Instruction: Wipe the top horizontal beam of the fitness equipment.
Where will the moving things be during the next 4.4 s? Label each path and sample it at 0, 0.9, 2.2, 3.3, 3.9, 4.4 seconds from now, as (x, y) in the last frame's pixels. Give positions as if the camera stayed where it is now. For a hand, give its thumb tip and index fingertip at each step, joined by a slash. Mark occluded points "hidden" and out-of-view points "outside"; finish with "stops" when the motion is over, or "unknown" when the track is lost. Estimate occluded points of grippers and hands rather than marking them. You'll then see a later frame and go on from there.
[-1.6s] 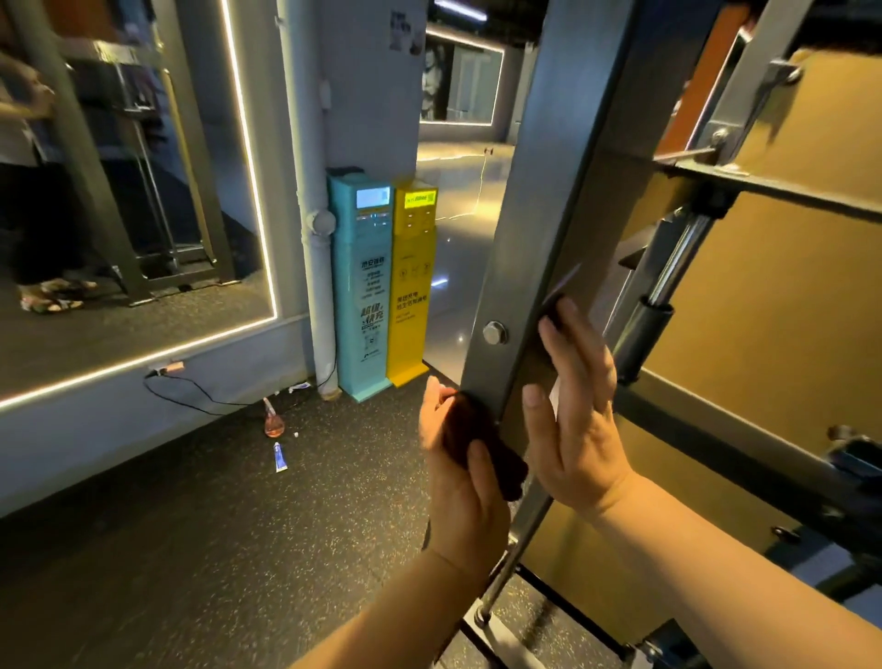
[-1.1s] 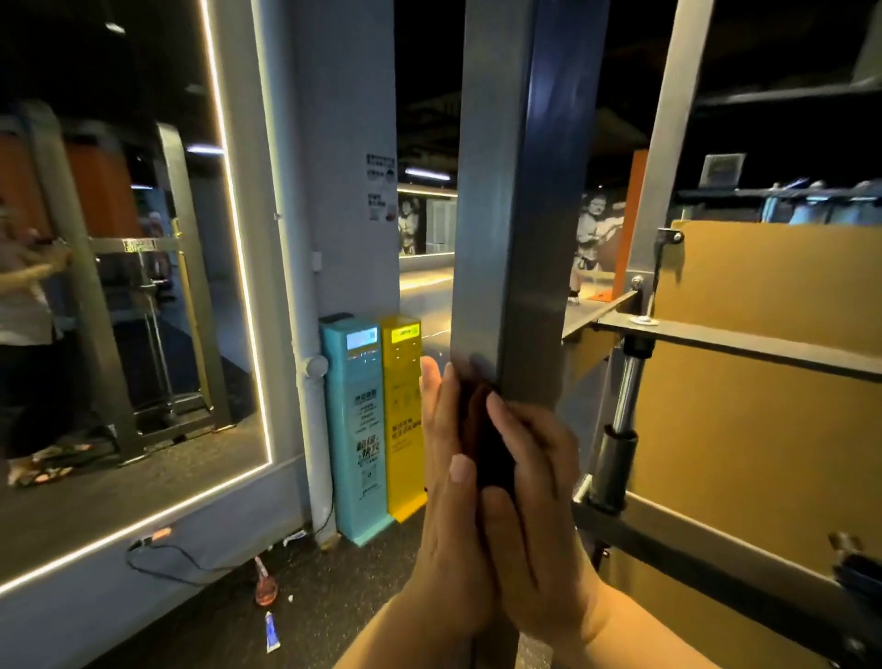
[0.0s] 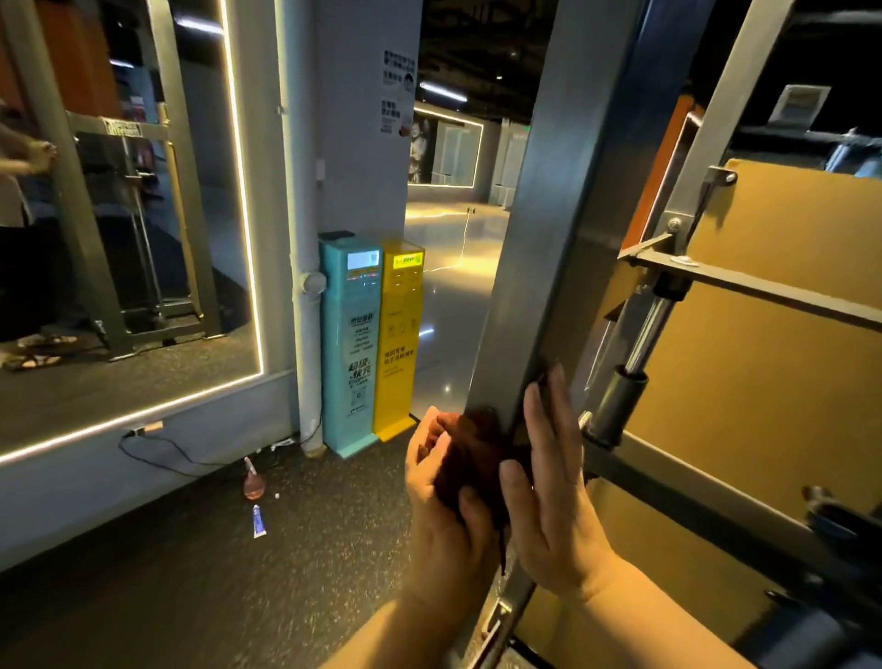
dark red-brown cloth: (477, 458) (470, 475) (443, 576) (445, 558) (427, 604) (427, 614)
left hand: (475, 461)/(451, 409) (475, 475)/(456, 426) (450, 578)/(428, 529) (429, 546)/(398, 519) (413, 586)/(387, 578) (410, 603)/(388, 596)
right hand: (510, 451)/(530, 381) (499, 469)/(526, 406) (469, 505)/(490, 464) (444, 531)/(428, 479) (427, 552)/(415, 479) (426, 555)/(408, 492)

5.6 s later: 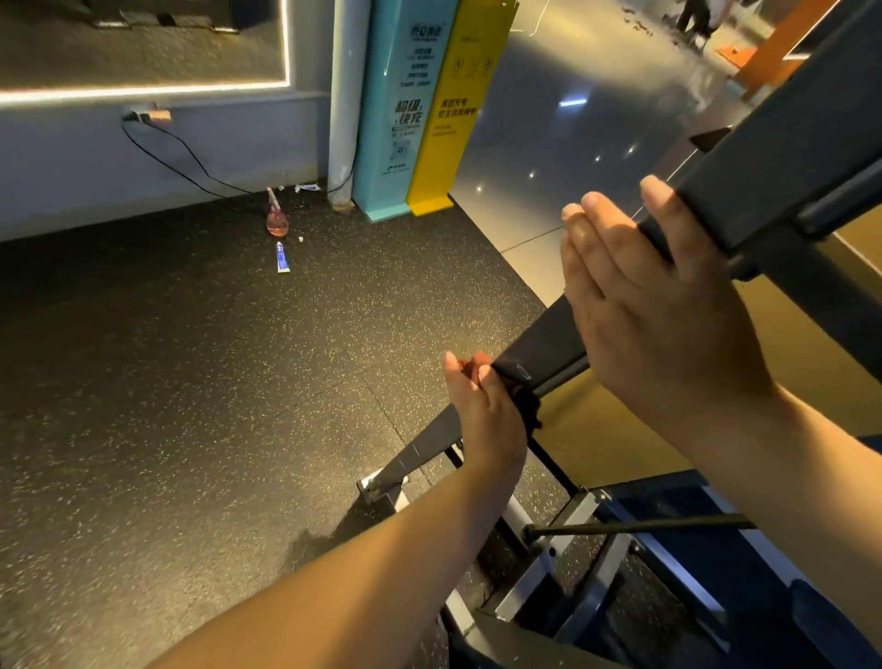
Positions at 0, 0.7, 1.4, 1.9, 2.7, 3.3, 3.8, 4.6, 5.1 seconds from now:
dark red-brown cloth: (499, 389) (554, 342) (510, 396) (506, 383) (439, 441) (440, 425) (429, 436) (427, 436) (427, 447)
left hand: (484, 364)/(446, 346) (550, 343)/(512, 281) (512, 393)/(485, 346) (508, 384)/(482, 333) (439, 434)/(419, 403) (440, 424)/(424, 388) (430, 430)/(410, 406) (423, 435)/(408, 404) (430, 447)/(411, 417)
right hand: (587, 287)/(587, 208) (555, 307)/(567, 241) (532, 353)/(543, 282) (515, 359)/(528, 295) (488, 370)/(512, 310) (467, 394)/(484, 346) (457, 401)/(467, 364) (442, 417)/(442, 384) (438, 417)/(435, 387)

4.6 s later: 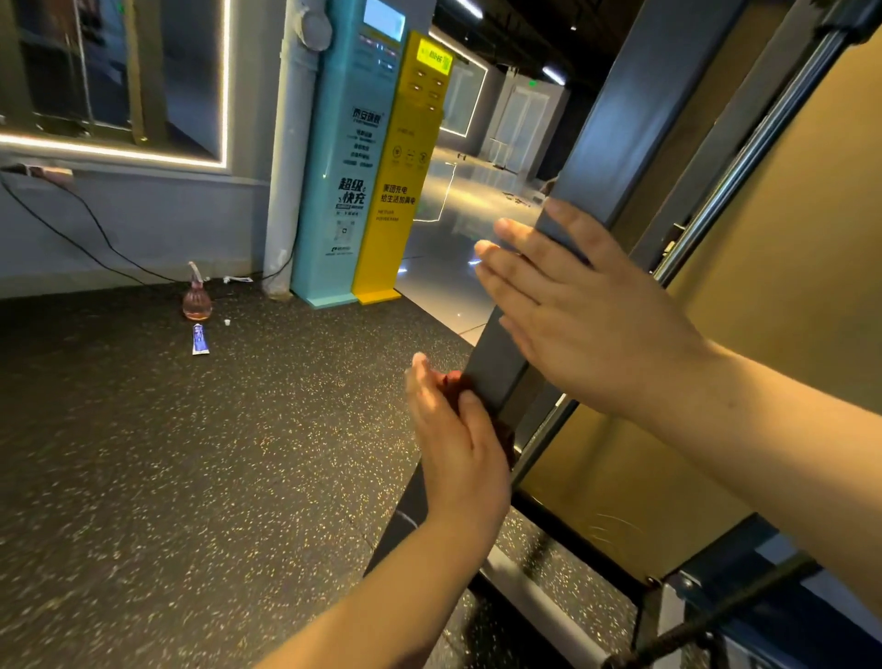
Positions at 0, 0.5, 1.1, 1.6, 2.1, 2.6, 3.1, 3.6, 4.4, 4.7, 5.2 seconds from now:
dark red-brown cloth: (466, 400) (476, 408) (442, 477) (416, 456) (432, 444) (428, 460) (444, 427) (434, 431) (406, 485) (413, 460) (386, 512)
left hand: (462, 390)/(422, 355) (481, 406)/(436, 352) (431, 457)/(387, 423) (411, 449)/(421, 423) (394, 468)/(423, 444) (396, 478)/(427, 463) (396, 483)/(424, 463) (398, 505)/(413, 475) (389, 526)/(398, 496) (384, 536)/(384, 504) (388, 536)/(385, 510)
right hand: (509, 295)/(498, 238) (499, 303)/(485, 246) (483, 370)/(460, 326) (410, 484)/(394, 426) (453, 432)/(421, 376) (443, 461)/(426, 406) (458, 432)/(444, 382) (460, 442)/(437, 393) (432, 501)/(403, 459) (447, 476)/(420, 431) (403, 522)/(397, 490)

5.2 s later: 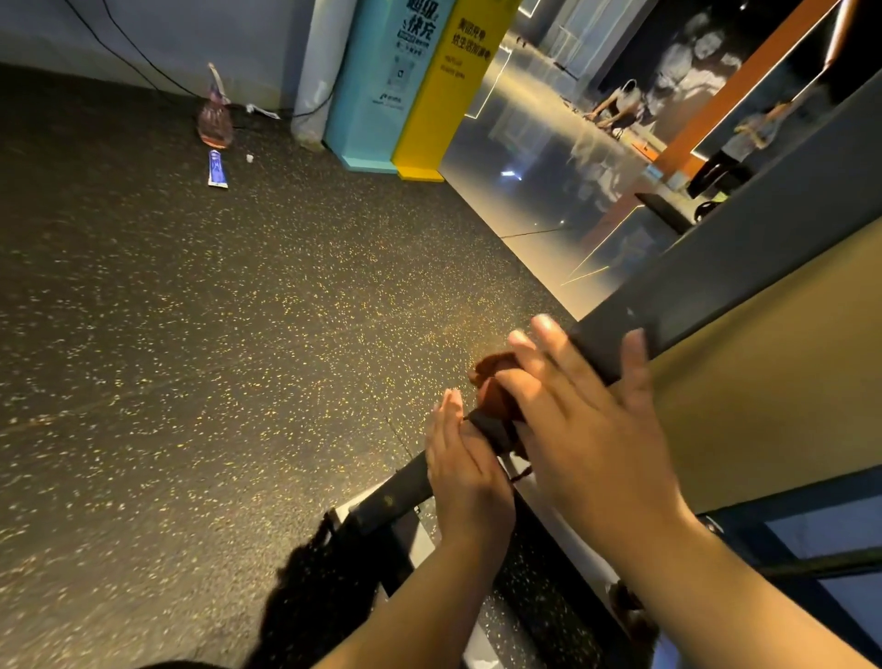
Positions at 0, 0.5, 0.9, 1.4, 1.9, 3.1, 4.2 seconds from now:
dark red-brown cloth: (499, 389) (507, 375) (469, 412) (476, 417) (472, 415) (523, 368) (519, 419)
left hand: (469, 421)/(457, 391) (466, 423)/(452, 390) (488, 435)/(459, 399) (467, 425)/(455, 390) (480, 440)/(453, 407) (468, 421)/(451, 389) (477, 386)/(480, 380)
right hand: (524, 406)/(516, 364) (542, 393)/(529, 355) (495, 430)/(489, 389) (513, 426)/(508, 381) (501, 427)/(500, 383) (550, 386)/(557, 342) (564, 383)/(559, 294)

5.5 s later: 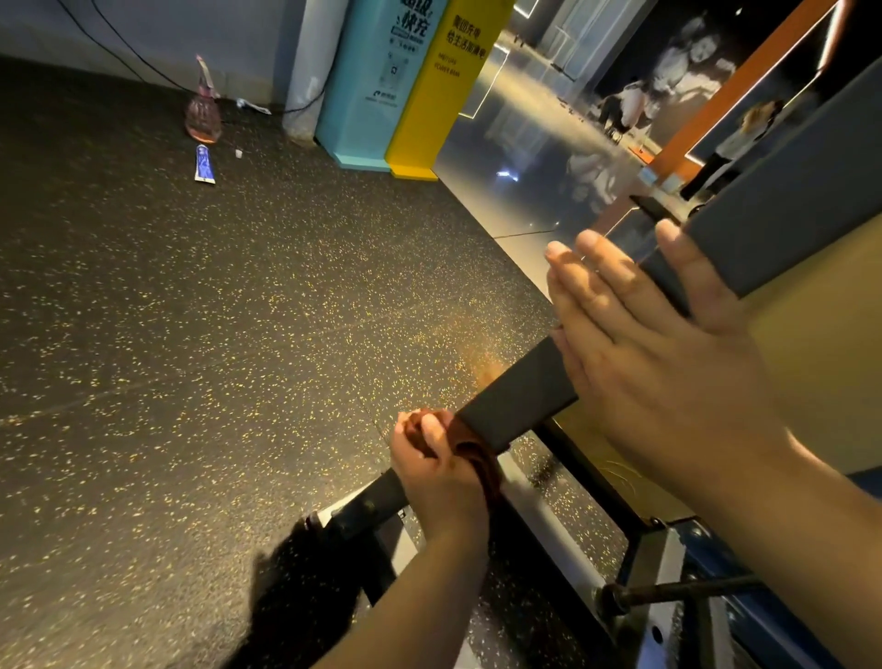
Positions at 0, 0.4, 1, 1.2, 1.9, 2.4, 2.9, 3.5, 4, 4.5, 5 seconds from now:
dark red-brown cloth: (455, 444) (646, 363) (682, 294) (548, 392) (756, 213) (673, 272) (855, 144) outside hidden hidden hidden
left hand: (426, 410)/(424, 409) (619, 331)/(579, 288) (661, 265)/(652, 199) (519, 346)/(499, 320) (731, 143)/(670, 125) (654, 204)/(593, 221) outside/(739, 97) outside unknown

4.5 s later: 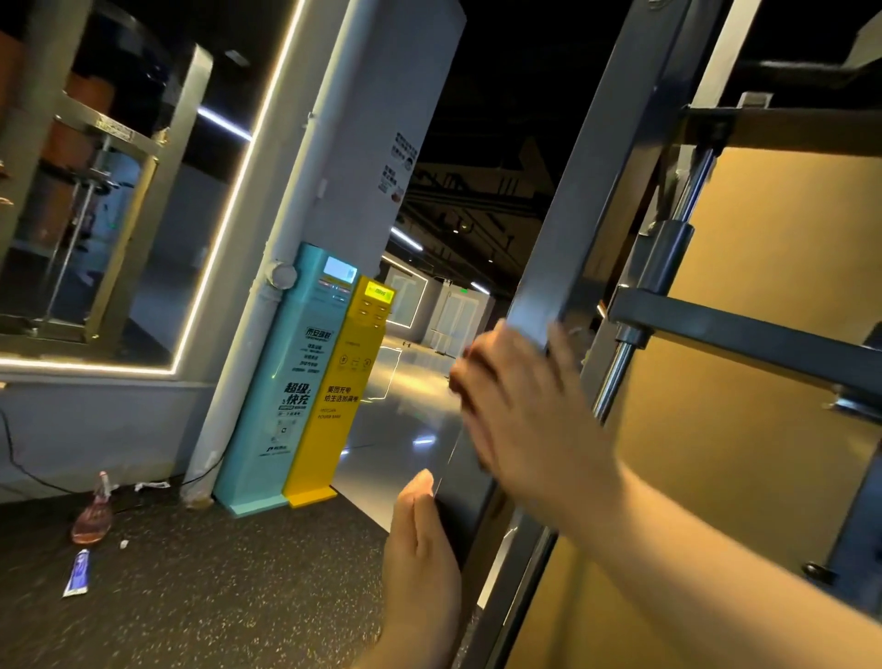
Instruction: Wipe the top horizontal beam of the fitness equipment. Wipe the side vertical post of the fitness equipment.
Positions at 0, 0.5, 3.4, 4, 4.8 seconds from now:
dark red-brown cloth: (471, 372) (518, 274) hidden outside outside
left hand: (416, 485)/(435, 465) (474, 373)/(500, 390) unknown
right hand: (473, 410)/(471, 366) (524, 298)/(517, 254) unknown

